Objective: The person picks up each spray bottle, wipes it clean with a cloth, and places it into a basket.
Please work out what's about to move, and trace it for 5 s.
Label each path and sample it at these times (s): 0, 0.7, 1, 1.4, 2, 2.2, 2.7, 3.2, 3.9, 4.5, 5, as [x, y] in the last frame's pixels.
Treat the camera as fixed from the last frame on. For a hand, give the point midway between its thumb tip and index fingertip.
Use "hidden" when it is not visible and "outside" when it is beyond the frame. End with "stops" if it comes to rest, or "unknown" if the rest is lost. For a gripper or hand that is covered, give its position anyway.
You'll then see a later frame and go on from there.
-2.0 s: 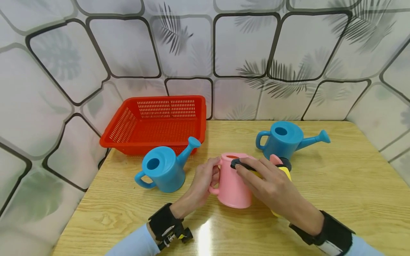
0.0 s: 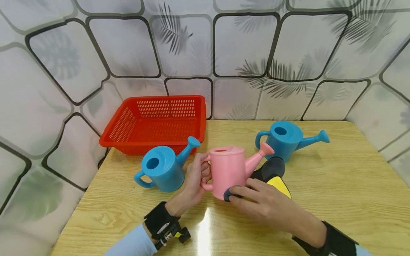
pink watering can: [228, 171] [231, 181] [230, 181] [230, 182] [228, 181] [227, 178] [225, 171] [225, 170] [227, 174] [230, 182] [230, 183]
yellow and dark gray cloth: [274, 181] [281, 177] [280, 173] [281, 172] [281, 174] [280, 175] [275, 180] [275, 180] [275, 178] [274, 185] [265, 202]
left hand: [205, 162] [211, 168] [209, 168] [208, 169] [206, 167] [205, 166] [201, 160] [202, 160] [203, 163] [207, 169] [206, 169]
right hand: [233, 202] [237, 184] [239, 178] [239, 177] [239, 180] [237, 185] [233, 204] [236, 207] [237, 197] [242, 181] [245, 175]

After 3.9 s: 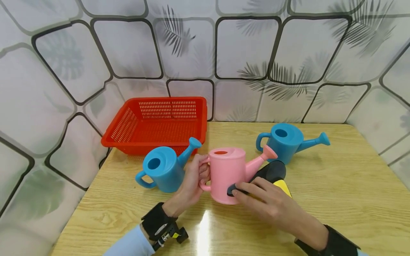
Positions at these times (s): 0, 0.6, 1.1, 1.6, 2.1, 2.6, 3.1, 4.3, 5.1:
pink watering can: [227, 175] [231, 183] [231, 183] [229, 184] [227, 179] [224, 174] [224, 173] [229, 179] [228, 180]
yellow and dark gray cloth: [275, 178] [275, 186] [265, 202] [265, 205] [276, 175] [272, 178] [271, 179] [261, 192] [261, 193]
right hand: [238, 198] [243, 182] [245, 175] [244, 178] [241, 186] [239, 198] [242, 205] [252, 173] [251, 175]

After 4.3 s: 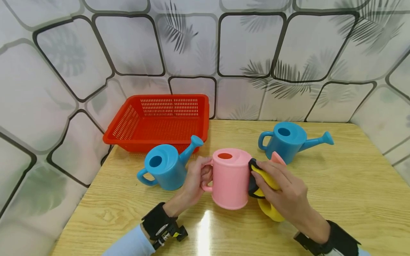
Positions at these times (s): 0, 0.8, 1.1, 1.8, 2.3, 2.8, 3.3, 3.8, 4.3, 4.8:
pink watering can: [231, 178] [230, 179] [231, 179] [230, 168] [237, 164] [235, 163] [234, 161] [231, 159] [235, 157] [232, 158]
yellow and dark gray cloth: [263, 192] [263, 193] [262, 195] [266, 193] [271, 197] [267, 194] [271, 180] [271, 180] [272, 179] [268, 180]
right hand: [255, 172] [254, 174] [252, 177] [253, 189] [269, 174] [262, 175] [243, 192] [238, 196] [244, 193] [243, 190]

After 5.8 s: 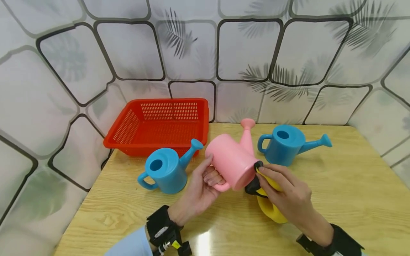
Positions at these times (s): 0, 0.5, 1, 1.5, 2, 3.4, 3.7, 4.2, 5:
yellow and dark gray cloth: [266, 193] [265, 192] [263, 187] [269, 182] [267, 184] [267, 195] [266, 195] [266, 188] [267, 187]
right hand: [259, 176] [259, 174] [244, 191] [238, 201] [243, 195] [259, 177] [257, 180] [241, 192] [244, 194]

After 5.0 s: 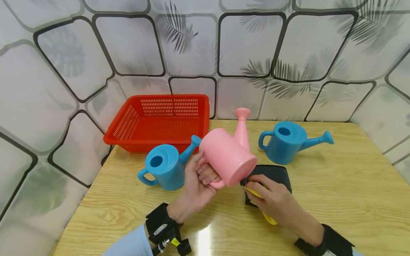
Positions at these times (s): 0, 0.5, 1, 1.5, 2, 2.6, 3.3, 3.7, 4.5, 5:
pink watering can: [228, 156] [233, 163] [236, 169] [241, 176] [238, 173] [240, 176] [242, 182] [240, 179] stops
yellow and dark gray cloth: [268, 185] [288, 178] [315, 149] [297, 160] [294, 166] [298, 171] [305, 170] [307, 172] [301, 175] [302, 169]
left hand: [201, 160] [202, 164] [215, 173] [220, 182] [220, 183] [223, 188] [222, 189] [219, 187] [218, 183] [217, 187]
right hand: [244, 192] [291, 143] [312, 99] [239, 161] [239, 187] [241, 188] [248, 176] [252, 180] [248, 192] [252, 183]

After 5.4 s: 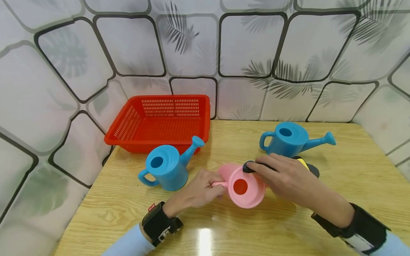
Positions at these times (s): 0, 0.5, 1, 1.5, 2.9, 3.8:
pink watering can: [243, 185] [244, 184] [240, 180] [237, 173] [236, 178] [246, 191]
yellow and dark gray cloth: [305, 166] [307, 166] [298, 206] [307, 175] [301, 176] [280, 183]
left hand: [219, 192] [220, 191] [218, 187] [217, 182] [221, 198] [230, 206]
right hand: [251, 172] [260, 174] [261, 179] [258, 185] [277, 149] [236, 168]

